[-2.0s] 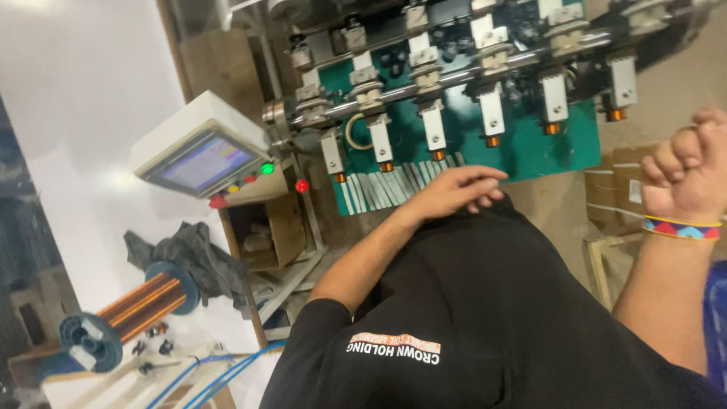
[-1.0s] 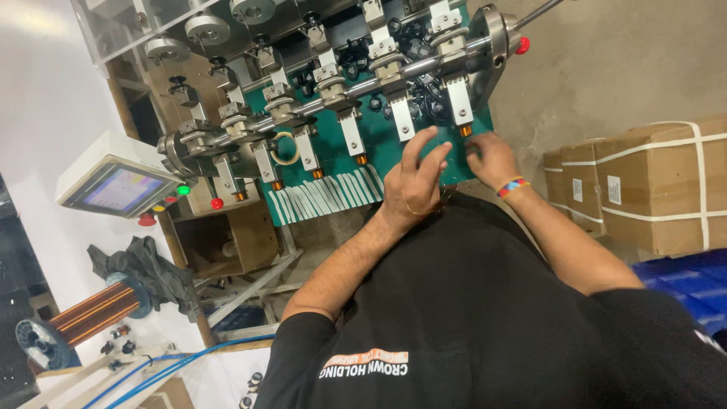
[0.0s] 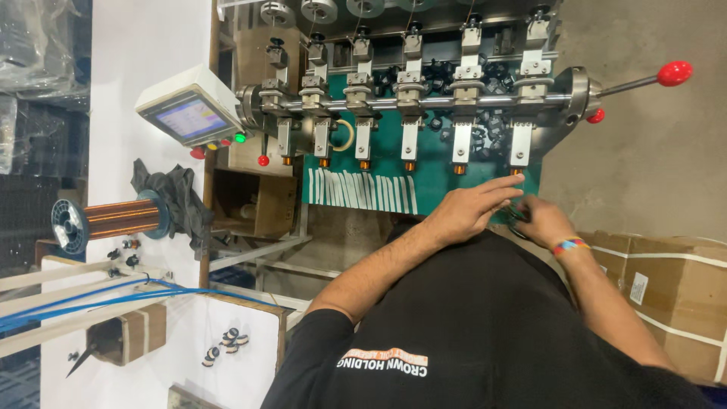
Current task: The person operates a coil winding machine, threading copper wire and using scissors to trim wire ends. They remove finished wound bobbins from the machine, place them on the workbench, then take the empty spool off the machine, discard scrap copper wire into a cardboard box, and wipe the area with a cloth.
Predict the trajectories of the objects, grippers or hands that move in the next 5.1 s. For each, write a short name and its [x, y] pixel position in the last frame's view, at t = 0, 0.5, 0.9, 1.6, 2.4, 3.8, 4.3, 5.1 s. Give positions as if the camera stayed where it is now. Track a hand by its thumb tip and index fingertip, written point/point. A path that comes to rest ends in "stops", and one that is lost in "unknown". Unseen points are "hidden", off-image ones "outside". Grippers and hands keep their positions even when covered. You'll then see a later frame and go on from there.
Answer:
black-handled scissors: [515, 218] [522, 186] [315, 321] [309, 348] [595, 217] [591, 123] [597, 131] [511, 229]
left hand: [506, 206]/[521, 192] [516, 203]/[531, 192] [510, 206]/[525, 195] [515, 207]/[530, 196] [518, 210]/[533, 195] [511, 216]/[528, 198] [499, 212]/[512, 202] [433, 214]/[441, 216]
right hand: [517, 222]/[523, 206] [574, 264]/[585, 230] [320, 408]/[321, 372] [335, 398]/[339, 376] [595, 246]/[613, 213] [596, 139]/[602, 115] [611, 149]/[609, 128] [516, 241]/[512, 222]

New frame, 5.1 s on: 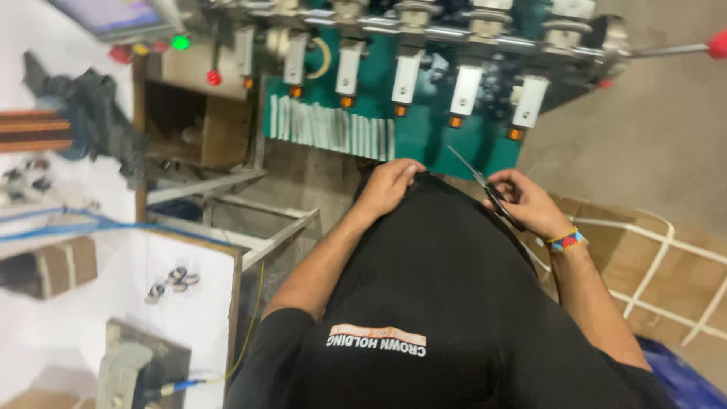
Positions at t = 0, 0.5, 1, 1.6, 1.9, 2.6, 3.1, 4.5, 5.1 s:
black-handled scissors: [488, 189] [491, 197] [458, 202] [423, 207] [407, 209] [554, 73] [526, 37] [511, 165] [505, 174]
left hand: [413, 166]/[421, 168] [339, 168]/[338, 170] outside unknown
right hand: [491, 202]/[490, 182] [490, 199]/[484, 185] [420, 188]/[424, 177] [392, 196]/[402, 185] [404, 211]/[418, 199] [545, 112]/[588, 61] [526, 53]/[547, 10] [513, 183]/[515, 152] [512, 189]/[511, 162]

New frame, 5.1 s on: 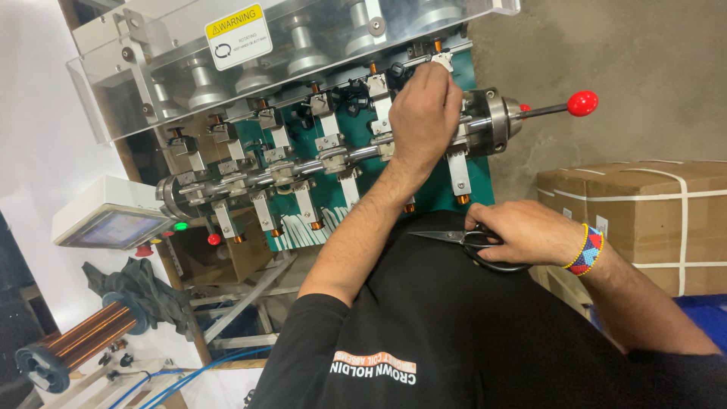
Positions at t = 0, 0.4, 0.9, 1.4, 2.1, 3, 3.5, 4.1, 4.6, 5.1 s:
black-handled scissors: [469, 240] [466, 242] [465, 245] [429, 165] [384, 128] [403, 200] [318, 149] [336, 202] [263, 173] [257, 180]
left hand: [453, 82]/[447, 79] [471, 82]/[463, 79] [505, 118]/[496, 115] [281, 133]/[277, 135] [323, 112]/[320, 117] [359, 112]/[354, 108] [284, 130]/[278, 136] [300, 130]/[299, 130] [249, 144]/[245, 149] [222, 139]/[220, 142]
right hand: [480, 253]/[471, 226] [474, 257]/[469, 229] [478, 258]/[468, 232] [447, 191]/[447, 142] [398, 151]/[399, 102] [424, 213]/[415, 181] [331, 171]/[326, 133] [349, 221]/[341, 185] [278, 193]/[272, 157] [273, 194]/[267, 168]

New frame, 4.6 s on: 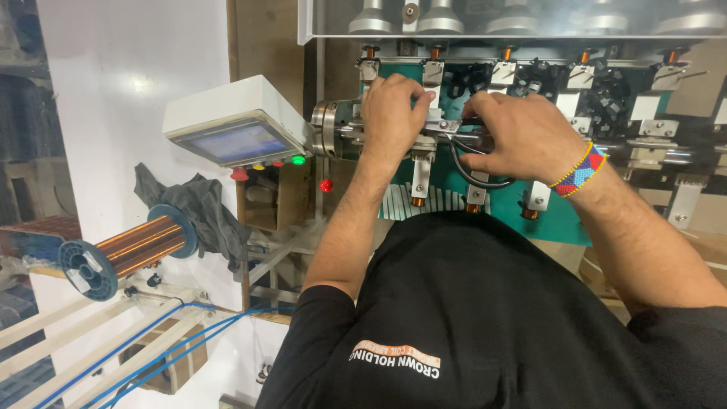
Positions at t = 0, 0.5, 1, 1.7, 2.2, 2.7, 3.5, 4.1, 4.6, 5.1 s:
black-handled scissors: [457, 133] [449, 139] [469, 188] [400, 146] [506, 268] [549, 215] hidden hidden hidden hidden
copper-wound black bobbin: [647, 228] [647, 228] [647, 228] [647, 228] [647, 228] [647, 228] [647, 228] [647, 228] [553, 291] [448, 231]
left hand: [433, 93]/[420, 98] [419, 78]/[413, 81] [462, 96]/[457, 91] [360, 78]/[353, 77] [338, 65]/[330, 68] [378, 83]/[369, 87] [599, 202]/[602, 192] [581, 270]/[587, 260] [542, 298]/[562, 279] [446, 235]/[447, 210]
right hand: [468, 162]/[475, 118] [465, 162]/[468, 129] [484, 211]/[479, 172] [414, 167]/[416, 134] [511, 279]/[512, 265] [535, 218]/[549, 202] [514, 231]/[513, 220] [635, 220]/[625, 207] [543, 258]/[543, 287] [468, 265]/[459, 262]

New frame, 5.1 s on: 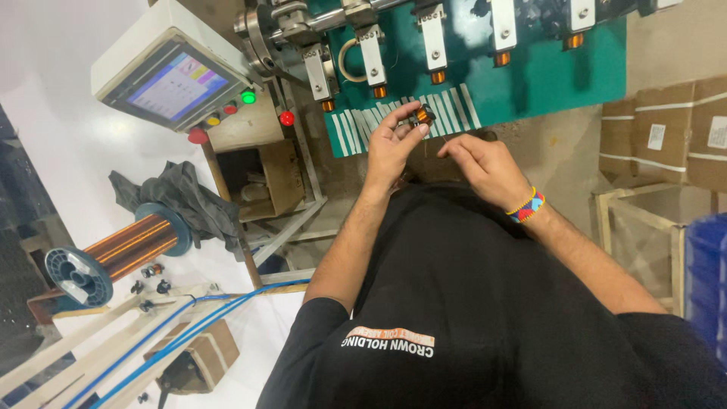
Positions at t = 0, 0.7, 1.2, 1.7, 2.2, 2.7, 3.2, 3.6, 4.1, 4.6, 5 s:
copper-wound black bobbin: [423, 116] [448, 153] [478, 115] [456, 128] [415, 139] [464, 125] [445, 132] [453, 142] [492, 135] [537, 104] [558, 65]
white tape strip: [470, 106] [470, 106] [470, 106] [470, 106] [458, 131] [459, 151] [452, 143] [455, 145] [493, 137] [533, 103] [560, 63]
left hand: [425, 128]/[419, 102] [439, 162]/[450, 143] [471, 129]/[470, 100] [451, 140]/[444, 119] [421, 149]/[407, 129] [450, 148]/[460, 119] [435, 136]/[445, 122] [448, 144]/[458, 130] [485, 147]/[489, 122] [536, 83]/[551, 55] [537, 46]/[532, 40]
right hand: [456, 150]/[448, 154] [459, 167]/[457, 173] [479, 165]/[479, 181] [476, 108]/[478, 88] [457, 121]/[455, 120] [461, 133]/[459, 112] [467, 153]/[469, 152] [475, 129]/[482, 112] [503, 129]/[503, 125] [533, 107]/[539, 96] [553, 89]/[552, 76]

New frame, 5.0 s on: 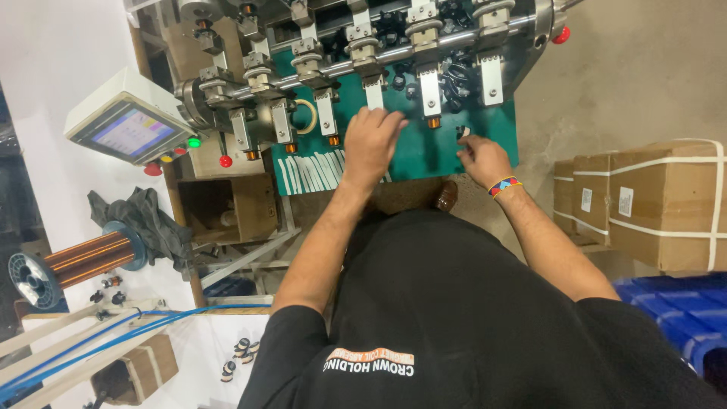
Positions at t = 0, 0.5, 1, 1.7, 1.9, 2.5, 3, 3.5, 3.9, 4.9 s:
copper-wound black bobbin: [433, 123] [431, 129] [347, 181] [351, 176] [350, 171] [316, 196] [313, 184] [318, 193] [330, 185] [440, 140]
white tape strip: [387, 176] [387, 176] [387, 176] [387, 176] [387, 176] [366, 176] [349, 208] [345, 192] [351, 184] [448, 139]
left hand: [404, 125]/[400, 120] [438, 161]/[436, 155] [363, 191]/[363, 168] [363, 182]/[369, 165] [362, 178]/[363, 163] [336, 204]/[328, 187] [340, 196]/[339, 177] [331, 189]/[344, 180] [347, 198]/[349, 165] [363, 128]/[361, 121]
right hand: [459, 154]/[460, 143] [442, 120]/[434, 138] [385, 169]/[378, 193] [364, 201]/[365, 209] [372, 196]/[372, 205] [367, 173]/[367, 173] [351, 188]/[349, 172] [354, 195]/[353, 191] [364, 184]/[365, 176] [430, 159]/[434, 142]

